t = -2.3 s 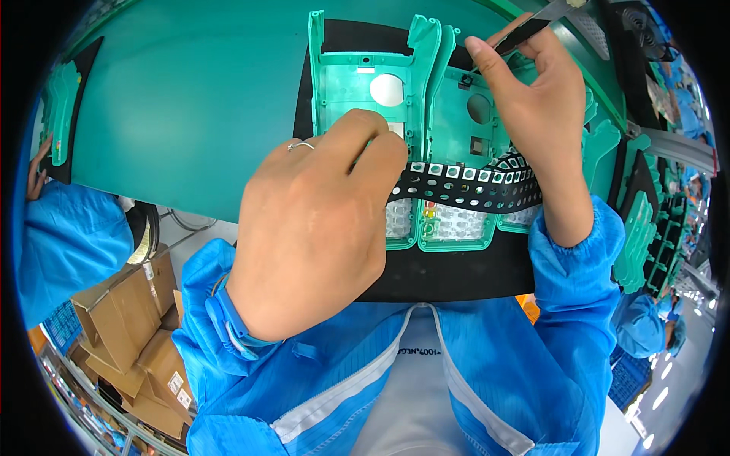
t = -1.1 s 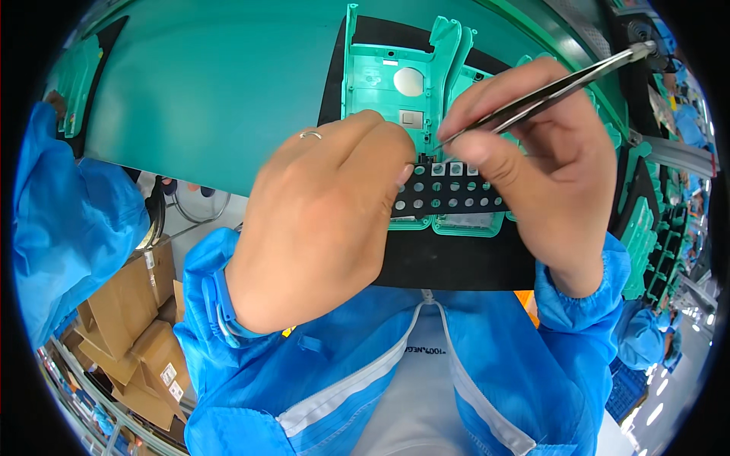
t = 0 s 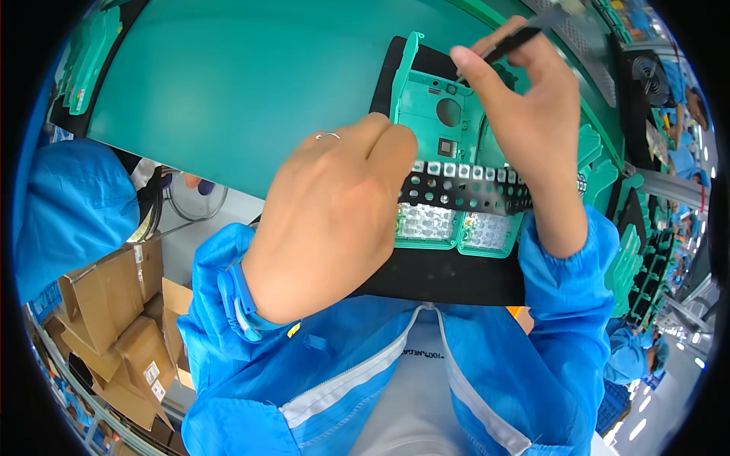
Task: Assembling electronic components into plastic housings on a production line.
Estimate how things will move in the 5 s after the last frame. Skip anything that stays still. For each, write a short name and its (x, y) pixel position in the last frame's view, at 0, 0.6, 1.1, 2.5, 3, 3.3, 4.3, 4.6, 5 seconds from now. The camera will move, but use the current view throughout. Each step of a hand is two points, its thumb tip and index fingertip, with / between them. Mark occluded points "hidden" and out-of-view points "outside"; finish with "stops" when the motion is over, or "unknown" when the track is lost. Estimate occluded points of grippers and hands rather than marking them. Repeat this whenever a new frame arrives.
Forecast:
metal tweezers with black grip: (519, 39) (479, 32) (476, 31) (634, 295) (642, 276) (646, 288) (528, 157) (543, 173) (553, 179)
black perforated strip of adhesive pads: (445, 187) (427, 173) (431, 170) (588, 193) (634, 230) (623, 225) (533, 136) (531, 142) (529, 158)
black foam tray with four green housings: (479, 160) (479, 160) (479, 160) (579, 220) (610, 212) (604, 220) (638, 235) stops
left hand: (389, 168)/(397, 163) (377, 158)/(384, 153) (381, 156)/(388, 152) (550, 199)/(545, 193) (641, 221)/(636, 226) (630, 218)/(624, 221) (520, 127)/(529, 117) (498, 127)/(490, 115) (357, 27)/(371, 28)
right hand: (457, 55)/(478, 48) (438, 48)/(452, 47) (435, 46)/(453, 43) (619, 303)/(622, 283) (637, 277)/(636, 274) (641, 280)/(638, 279) (534, 144)/(543, 145) (548, 156)/(559, 161) (547, 166)/(558, 168)

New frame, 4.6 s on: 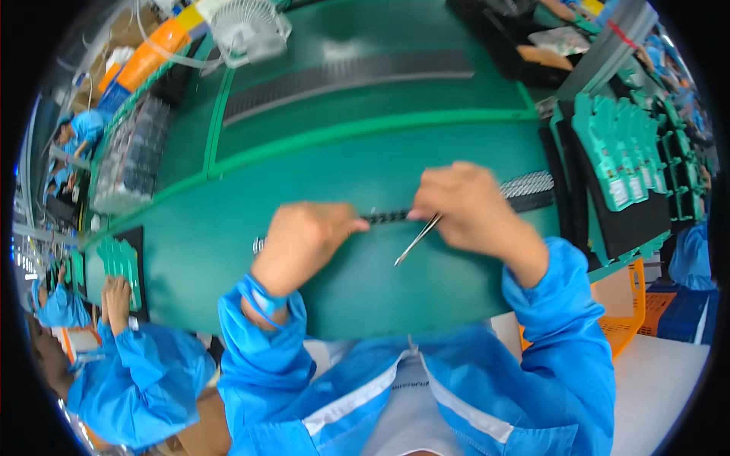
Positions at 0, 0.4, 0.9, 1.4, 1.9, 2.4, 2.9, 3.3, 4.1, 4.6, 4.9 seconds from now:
metal tweezers with black grip: (422, 235) (437, 231) (424, 216) (435, 200) (436, 198) (443, 252) (448, 182) (476, 190) (493, 242) (475, 222) (535, 184)
black perforated strip of adhesive pads: (394, 217) (398, 235) (399, 259) (410, 272) (406, 272) (400, 274) (396, 265) (418, 267) (426, 285) (432, 282) (441, 278)
left hand: (358, 230)/(346, 226) (225, 247)/(232, 240) (382, 262)/(382, 253) (398, 266)/(397, 263) (394, 262)/(394, 261) (389, 262)/(389, 262) (380, 257)/(382, 256) (408, 262)/(408, 261) (420, 280)/(419, 277) (406, 282)/(407, 281) (403, 280)/(403, 282)
right hand: (418, 213)/(431, 209) (424, 224)/(434, 217) (415, 232)/(422, 232) (416, 216)/(412, 230) (404, 246)/(411, 228) (404, 263)/(407, 248) (412, 208)/(424, 203) (442, 217)/(455, 213) (453, 259)/(466, 253) (438, 249)/(449, 245) (500, 186)/(507, 189)

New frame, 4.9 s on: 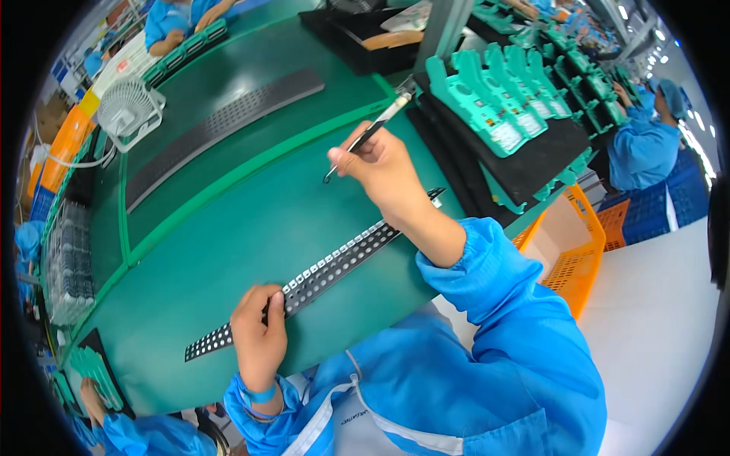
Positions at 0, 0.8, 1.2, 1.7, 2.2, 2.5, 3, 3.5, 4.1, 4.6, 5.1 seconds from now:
metal tweezers with black grip: (367, 136) (416, 137) (431, 136) (426, 149) (439, 141) (392, 176) (290, 317) (163, 337) (109, 340) (120, 259) (121, 267)
black perforated strip of adhesive pads: (319, 277) (316, 277) (215, 248) (150, 315) (98, 435) hidden (90, 324) (117, 348) (117, 424) (141, 369) (140, 369)
black foam tray with four green housings: (97, 370) (97, 370) (97, 370) (97, 370) (97, 370) (97, 370) (158, 341) (146, 354) (143, 343) stops
left hand: (278, 294)/(280, 295) (260, 298)/(264, 300) (175, 322)/(184, 319) (146, 392)/(152, 378) unknown
right hand: (327, 156)/(339, 156) (369, 153)/(383, 152) (379, 151)/(394, 149) (381, 164)/(398, 161) (400, 152)/(414, 154) (365, 195)/(381, 196) (273, 341)/(291, 330) (161, 339)/(171, 342) (92, 387)/(98, 386) (129, 281)/(131, 273) (131, 283)/(130, 281)

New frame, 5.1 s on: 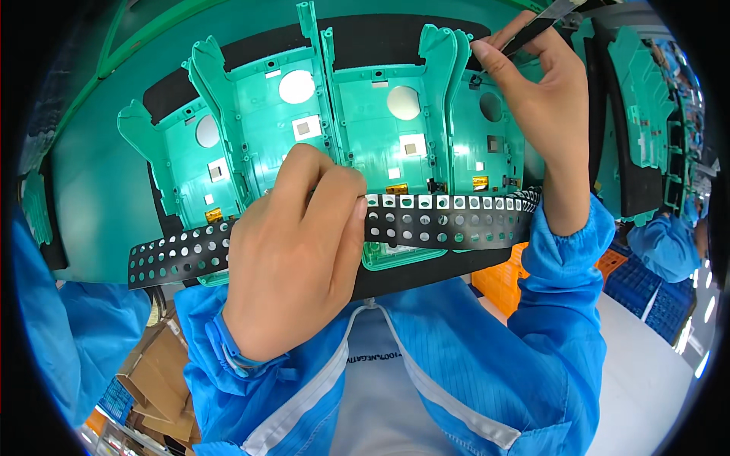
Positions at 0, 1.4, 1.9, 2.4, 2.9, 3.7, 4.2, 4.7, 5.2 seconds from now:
metal tweezers with black grip: (529, 32) (505, 130) (472, 136) (430, 428) outside (407, 6) outside (318, 81) (328, 366)
black perforated strip of adhesive pads: (386, 218) (363, 231) (358, 234) (347, 230) (309, 209) (308, 204) (296, 219) (274, 229) (240, 237)
left hand: (340, 206)/(348, 197) (329, 208)/(335, 204) (334, 213)/(333, 210) (311, 216)/(314, 210) (273, 193)/(277, 183) (273, 186)/(276, 184) (258, 206)/(259, 197) (249, 202)/(251, 202) (221, 220)/(223, 219)
right hand: (481, 48)/(497, 50) (399, 201)/(419, 151) (372, 195)/(392, 170) (355, 293)/(370, 318) (378, 29)/(399, 27) (371, 37)/(382, 21) (372, 22)/(411, 13) (262, 187)/(271, 150) (249, 246)/(227, 248)

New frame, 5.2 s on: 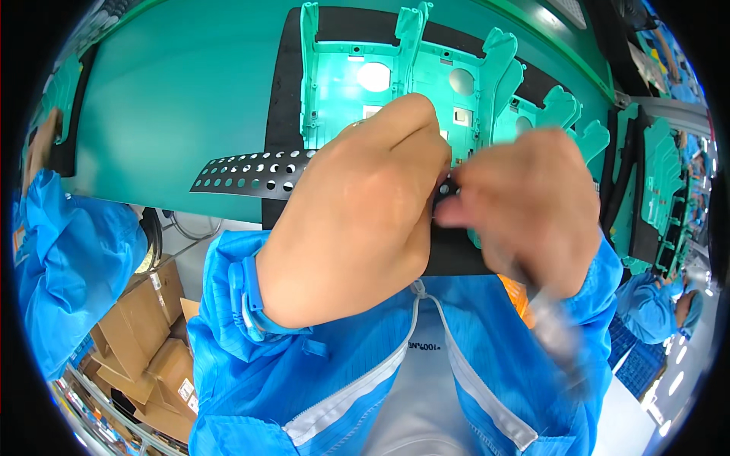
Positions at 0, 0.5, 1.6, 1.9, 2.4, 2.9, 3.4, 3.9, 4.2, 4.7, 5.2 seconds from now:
metal tweezers with black grip: (536, 296) (498, 7) (481, 22) (480, 24) (486, 40) (500, 94) (503, 96) (470, 178) (455, 13) (438, 0) (439, 1)
black perforated strip of adhesive pads: (443, 188) (409, 144) hidden hidden (422, 160) (405, 154) (409, 163) (358, 151) (428, 156) (417, 145) (419, 142)
left hand: (418, 167)/(433, 166) (375, 127)/(379, 127) unknown
right hand: (445, 199)/(468, 190) (462, 20)/(474, 10) (453, 33)/(461, 26) (449, 34)/(460, 28) (455, 47)/(473, 39) (426, 134)/(439, 111) (417, 135)/(433, 116) (380, 148)/(381, 131) (419, 28)/(442, 29) (402, 20)/(425, 19) (400, 20)/(424, 18)

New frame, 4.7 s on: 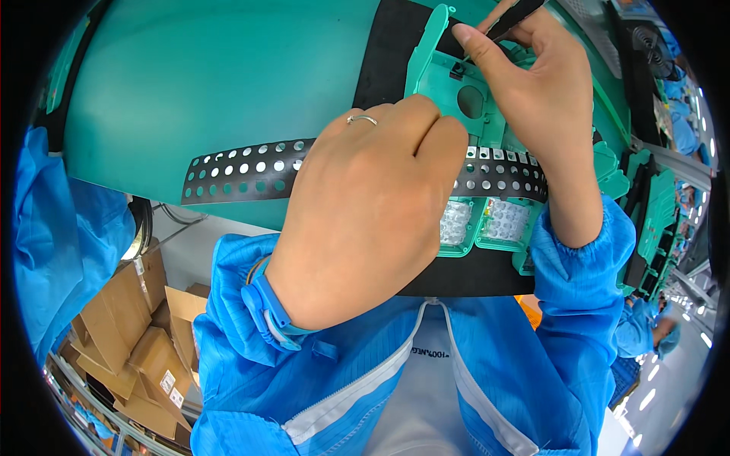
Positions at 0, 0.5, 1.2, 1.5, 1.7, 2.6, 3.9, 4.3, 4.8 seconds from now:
metal tweezers with black grip: (510, 19) (513, 21) (546, 15) (629, 94) (611, 88) (668, 133) (651, 261) (649, 291) (642, 300)
black perforated strip of adhesive pads: (468, 171) (471, 170) (453, 170) (449, 173) (457, 172) (452, 185) (254, 366) (320, 270) (541, 216)
black foam tray with four green housings: (490, 154) (490, 154) (490, 154) (490, 154) (490, 154) (490, 154) (485, 258) (573, 235) (645, 284)
left hand: (410, 159)/(439, 147) (415, 155)/(439, 146) (400, 156)/(423, 148) (411, 147)/(429, 145) (417, 142)/(431, 139) (401, 155)/(429, 147) (220, 130)/(328, 49) outside/(364, 11) (512, 194)/(515, 204)
right hand: (467, 30)/(491, 34) (467, 29)/(492, 33) (496, 23)/(515, 18) (590, 76)/(590, 71) (561, 81)/(568, 77) (632, 103)/(633, 98) (623, 306)/(620, 269) (634, 302)/(634, 278) (636, 338)/(640, 323)

